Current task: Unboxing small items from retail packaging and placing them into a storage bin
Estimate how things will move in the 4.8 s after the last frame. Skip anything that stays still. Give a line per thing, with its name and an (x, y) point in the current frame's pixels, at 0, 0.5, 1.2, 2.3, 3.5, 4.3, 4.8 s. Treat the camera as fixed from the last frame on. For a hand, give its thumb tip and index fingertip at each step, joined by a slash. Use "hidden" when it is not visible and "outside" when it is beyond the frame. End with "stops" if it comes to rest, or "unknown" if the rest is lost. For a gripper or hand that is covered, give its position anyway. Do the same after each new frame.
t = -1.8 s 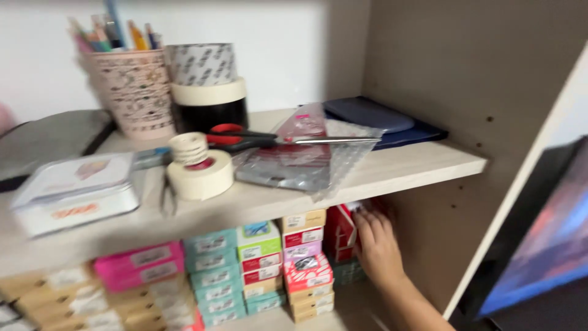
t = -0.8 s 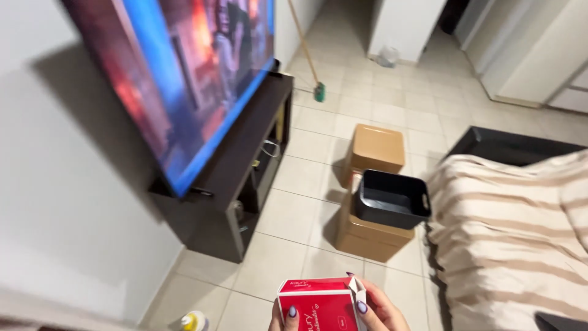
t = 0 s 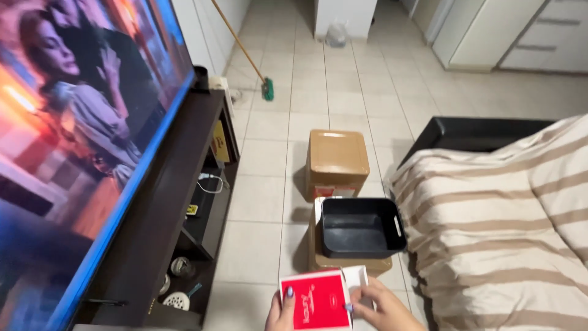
red Kaury underwear box: (315, 301) (341, 237) (373, 194) (346, 221) (367, 211) (391, 203) (392, 202)
pale pink underwear: hidden (378, 223) (392, 181) (394, 167) hidden hidden hidden
left hand: (289, 289)/(295, 293) (321, 231)/(317, 235) (374, 191)/(369, 181) (340, 230)/(353, 223) (357, 222)/(366, 219) (379, 205)/(366, 210) (380, 203)/(369, 205)
right hand: (349, 306)/(356, 305) (384, 225)/(384, 228) (393, 183)/(384, 183) (405, 171)/(406, 173) (396, 190)/(390, 190) (408, 190)/(402, 196) (407, 197)/(392, 192)

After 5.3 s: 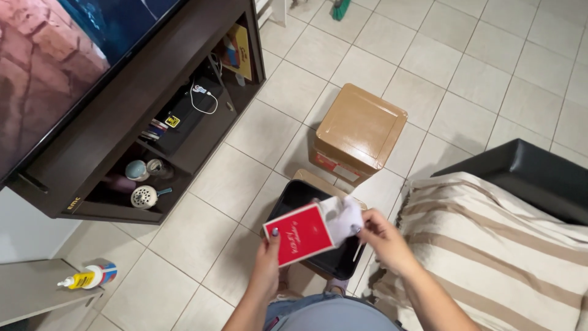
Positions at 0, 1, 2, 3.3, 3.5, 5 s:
red Kaury underwear box: (300, 234) (308, 245) (268, 229) (216, 246) (214, 248) (290, 238)
white underwear: (345, 219) (316, 244) (298, 235) (278, 226) (281, 222) (238, 245)
left hand: (276, 233)/(283, 238) (293, 237)/(308, 240) (250, 235)/(280, 220) (204, 256)/(230, 241) (203, 259)/(228, 244) (281, 252)/(259, 222)
right hand: (360, 231)/(356, 228) (347, 239)/(348, 215) (368, 224)/(365, 220) (331, 240)/(321, 211) (349, 250)/(324, 225) (332, 251)/(316, 242)

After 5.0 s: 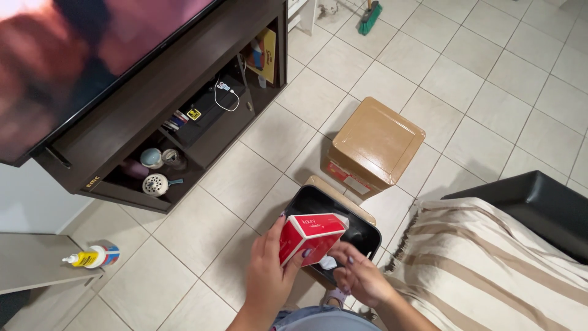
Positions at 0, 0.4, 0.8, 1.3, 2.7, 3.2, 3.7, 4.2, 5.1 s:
red Kaury underwear box: (311, 239) (326, 261) (324, 265) (280, 246) (260, 228) (259, 232) (313, 236) (326, 243) (282, 243)
black underwear: hidden hidden hidden (334, 261) (352, 249) (354, 253) (346, 279) (347, 286) (333, 228)
left hand: (300, 253)/(281, 220) (311, 258)/(302, 225) (302, 258)/(298, 226) (253, 236)/(246, 214) (240, 232)/(260, 231) (239, 238)/(258, 235) (290, 232)/(331, 248) (320, 253)/(323, 233) (261, 237)/(280, 242)
right hand: (346, 258)/(331, 248) (346, 302)/(333, 296) (336, 319)/(322, 286) (356, 277)/(343, 257) (362, 240)/(363, 243) (365, 238)/(366, 234) (347, 261)/(345, 252) (368, 253)/(362, 241) (372, 268)/(349, 259)

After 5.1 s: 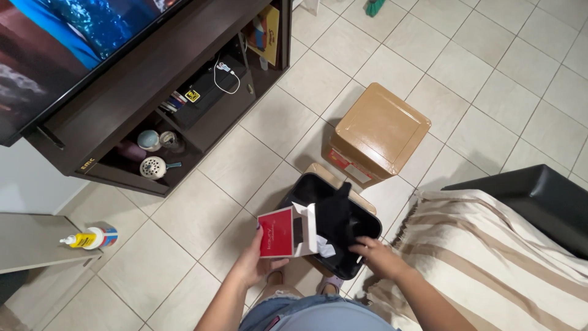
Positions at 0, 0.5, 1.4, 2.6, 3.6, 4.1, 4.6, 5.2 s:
red Kaury underwear box: (283, 233) (321, 231) (345, 234) (320, 223) (330, 234) (337, 227) (338, 224) (336, 221)
black underwear: (334, 217) (330, 215) (319, 210) hidden hidden hidden hidden hidden
left hand: (262, 226)/(280, 231) (299, 231)/(286, 216) (312, 255)/(303, 235) (301, 248)/(285, 228) (320, 233)/(316, 220) (324, 233)/(326, 222) (326, 230)/(326, 221) (332, 246)/(312, 199)
right hand: (372, 258)/(350, 249) (373, 234)/(369, 231) (363, 247)/(360, 237) (361, 250)/(355, 240) (348, 254)/(347, 240) (365, 234)/(357, 226) (364, 249)/(359, 226) (368, 260)/(374, 211)

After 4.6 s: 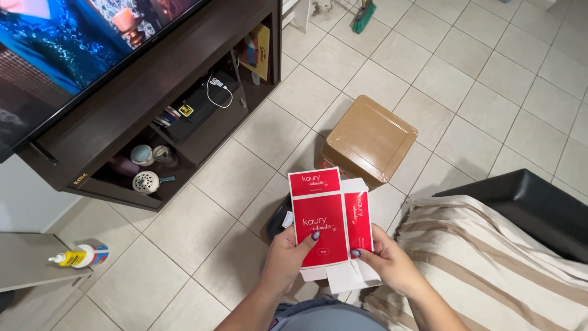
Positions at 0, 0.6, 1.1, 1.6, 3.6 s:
red Kaury underwear box: (329, 228) (327, 225) (329, 221) (329, 220) (348, 147)
left hand: (317, 234)/(318, 225) (324, 249)/(303, 204) (337, 255)/(341, 239) (338, 256)/(340, 240) unknown
right hand: (355, 252)/(350, 229) (359, 262)/(363, 214) (360, 263)/(367, 212) (358, 260)/(364, 211) (359, 171)/(345, 165)

